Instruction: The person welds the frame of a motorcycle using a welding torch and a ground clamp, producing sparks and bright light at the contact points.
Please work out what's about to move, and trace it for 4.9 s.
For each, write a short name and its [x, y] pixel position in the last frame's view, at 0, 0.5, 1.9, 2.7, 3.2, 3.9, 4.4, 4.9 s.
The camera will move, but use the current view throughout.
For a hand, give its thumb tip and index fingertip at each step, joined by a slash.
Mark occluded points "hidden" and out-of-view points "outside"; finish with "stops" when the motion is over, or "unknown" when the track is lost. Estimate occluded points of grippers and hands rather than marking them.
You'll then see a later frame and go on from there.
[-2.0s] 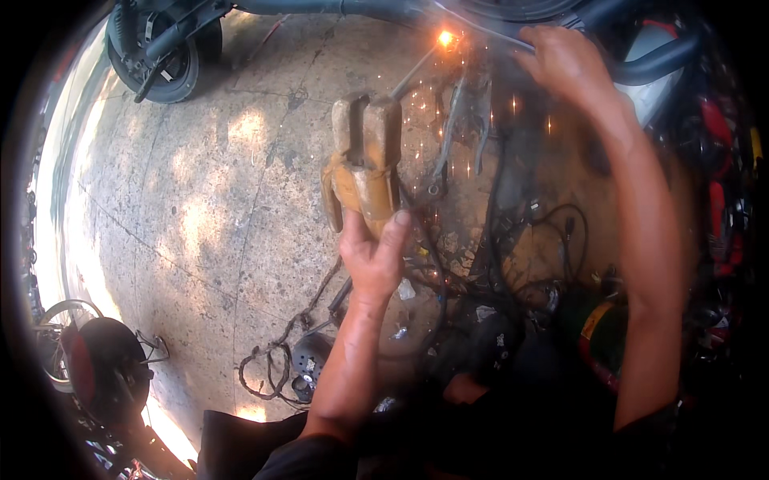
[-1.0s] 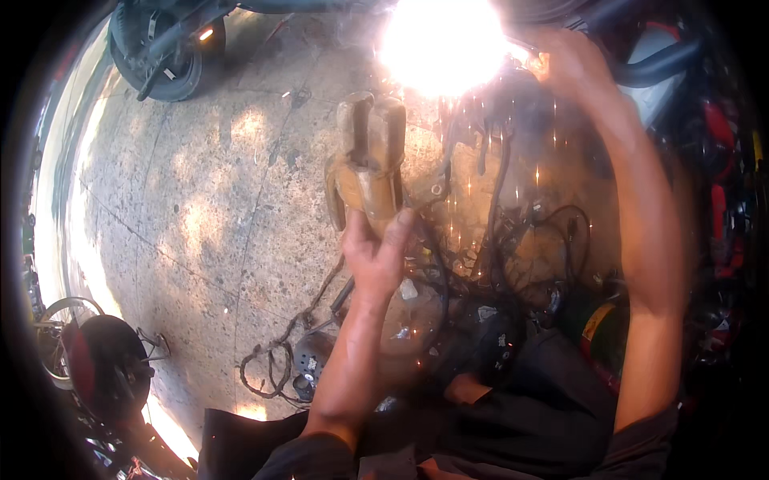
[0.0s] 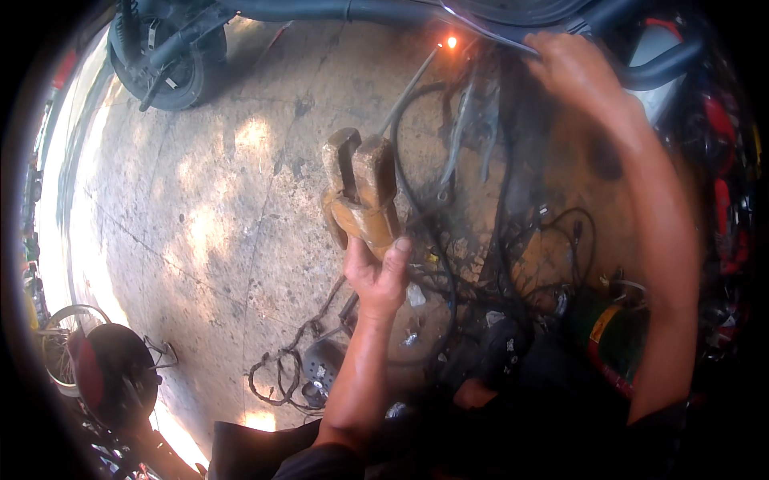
yellow welding electrode holder with rod: [363, 210] [383, 200] [283, 196] [260, 222] [268, 218] [283, 155] [314, 138] [328, 135]
left hand: [400, 234]/[383, 219] [414, 225]/[388, 203] [310, 231]/[298, 205] [293, 264]/[283, 249] [292, 257]/[289, 251] [281, 171]/[301, 181] [303, 156]/[323, 169] [317, 153]/[333, 164]
right hand: [532, 58]/[532, 41] [540, 63]/[530, 37] [547, 74]/[531, 49] [540, 72]/[526, 56] [544, 74]/[532, 56] [568, 71]/[546, 43] [571, 77]/[562, 54] [579, 79]/[574, 59]

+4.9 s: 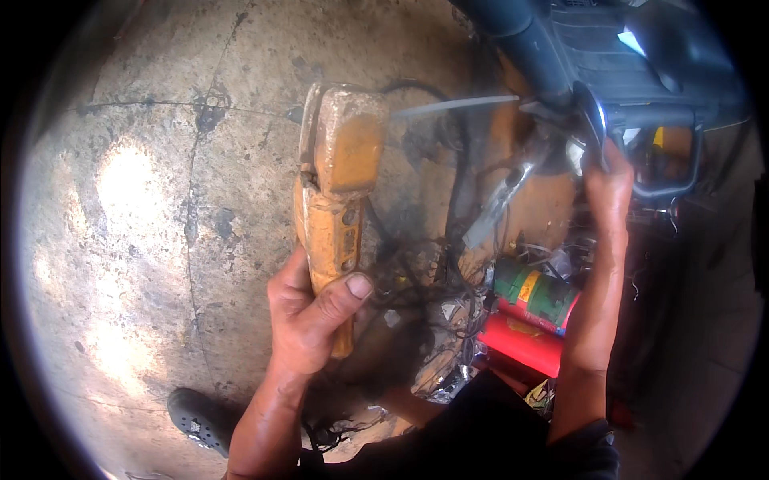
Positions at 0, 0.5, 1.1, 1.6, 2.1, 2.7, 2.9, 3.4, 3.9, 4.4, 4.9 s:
yellow welding electrode holder with rod: [335, 210] [339, 212] [350, 207] [337, 218] [353, 213] [329, 230] [331, 223] [346, 216] [358, 209] [344, 216] [348, 214]
left hand: [360, 269]/[354, 258] [368, 273]/[354, 252] [383, 271]/[367, 247] [365, 279]/[350, 255] [385, 270]/[368, 249] [365, 289]/[351, 269] [366, 286]/[354, 269] [381, 280]/[368, 260] [396, 272]/[382, 248] [383, 278]/[371, 261] [385, 277]/[371, 258]

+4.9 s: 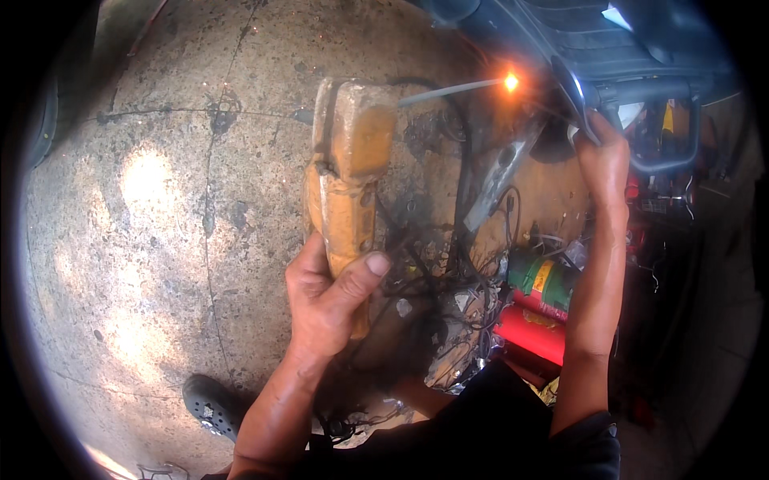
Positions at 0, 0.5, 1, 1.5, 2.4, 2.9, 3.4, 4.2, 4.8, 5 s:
yellow welding electrode holder with rod: [345, 193] [353, 190] [356, 188] [344, 197] [357, 184] [361, 185] [322, 215] [340, 206] [330, 227] [349, 220]
left hand: [377, 248]/[369, 234] [385, 246]/[375, 232] [389, 245]/[379, 225] [374, 251]/[363, 236] [391, 241]/[379, 227] [395, 236]/[385, 216] [353, 267]/[347, 253] [375, 257]/[363, 243] [372, 274]/[361, 256] [390, 268]/[377, 249]

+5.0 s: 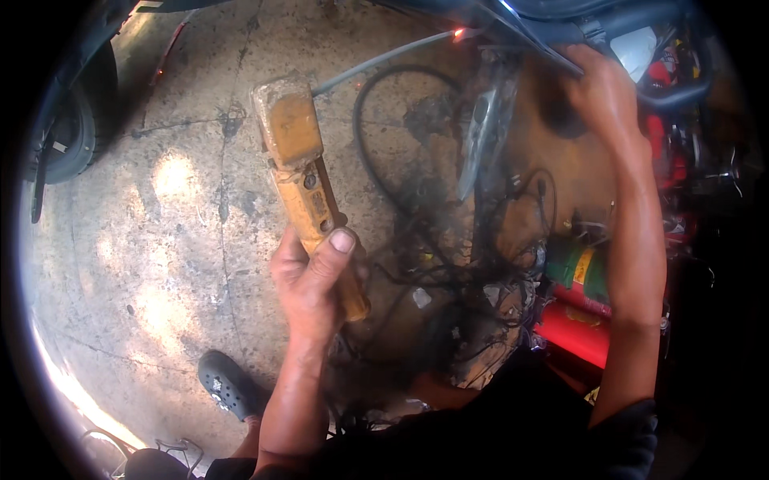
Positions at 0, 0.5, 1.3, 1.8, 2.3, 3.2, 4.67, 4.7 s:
yellow welding electrode holder with rod: [304, 186] [313, 177] [320, 167] [293, 202] [306, 183] [314, 174] [294, 245] [291, 248]
left hand: [340, 228]/[342, 216] [350, 214]/[348, 208] [357, 208]/[354, 199] [324, 235]/[327, 226] [340, 222]/[340, 214] [341, 212]/[344, 209] [351, 278]/[325, 260] [354, 279]/[328, 261]
right hand: [573, 69]/[559, 44] [569, 66]/[560, 42] [573, 67]/[560, 42] [569, 68]/[562, 43] [572, 69]/[561, 43] [575, 70]/[567, 45] [520, 175]/[566, 115] [505, 191]/[556, 126]

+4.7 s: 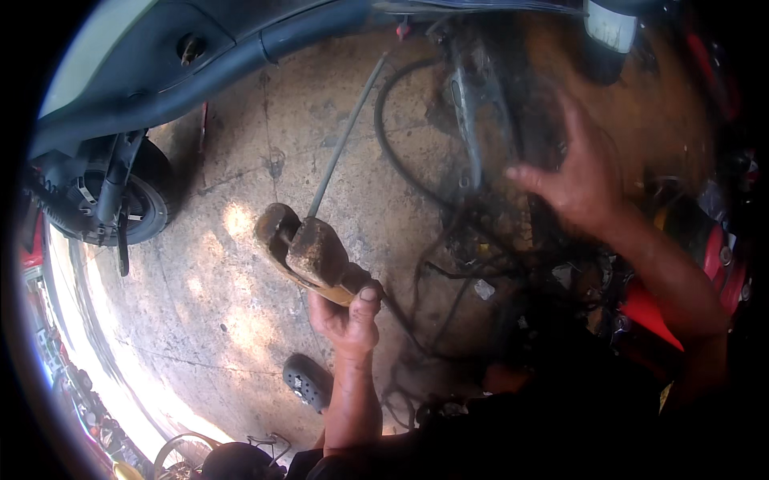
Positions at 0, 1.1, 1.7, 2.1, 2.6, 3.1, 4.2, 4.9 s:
yellow welding electrode holder with rod: [315, 264] [325, 273] [283, 308] [274, 305] [275, 321] [273, 322] [281, 326] [342, 314]
silver ground clamp: [469, 102] [465, 91] [408, 136] [418, 135] [400, 124] [409, 116] [392, 111] [391, 113]
left hand: [367, 283]/[354, 270] [391, 298]/[365, 277] [342, 314]/[326, 285] [334, 317]/[318, 284] [341, 328]/[325, 301] [334, 324]/[331, 300] [349, 328]/[343, 303] [427, 326]/[396, 292]
right hand: [515, 169]/[550, 77] [461, 144]/[503, 97] [395, 202]/[403, 164] [433, 188]/[386, 177] [443, 174]/[357, 169] [463, 165]/[355, 157] [444, 157]/[336, 149] [443, 139]/[408, 136]

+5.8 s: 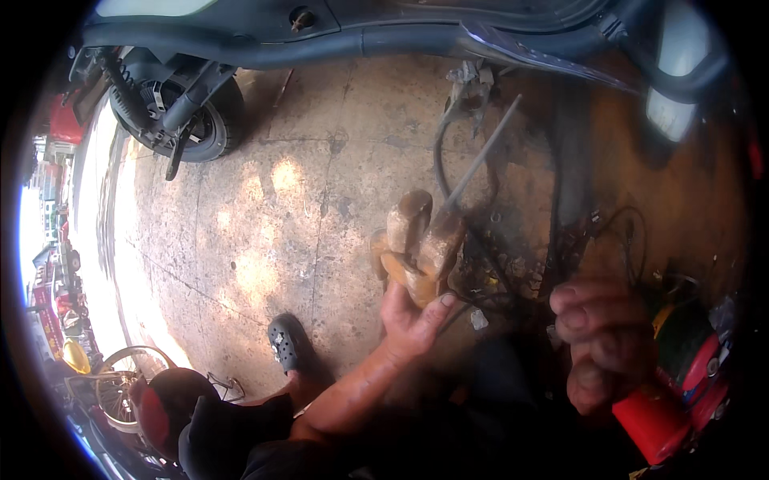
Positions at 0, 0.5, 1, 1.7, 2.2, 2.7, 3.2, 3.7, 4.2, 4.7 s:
yellow welding electrode holder with rod: [418, 258] [414, 245] [399, 261] [406, 238] [428, 211] [435, 211] [418, 194] [451, 204] [423, 204] [427, 208]
left hand: [445, 291]/[423, 264] [449, 282]/[434, 257] [441, 298]/[423, 271] [446, 275]/[429, 257] [468, 250]/[440, 220] [472, 243]/[437, 205] [455, 237]/[436, 220] [485, 244]/[456, 213] [464, 249]/[433, 211] [464, 245]/[431, 212]
right hand: [578, 370]/[574, 347] outside [466, 462]/[423, 444] [592, 81]/[586, 56] [595, 79]/[595, 55] stops

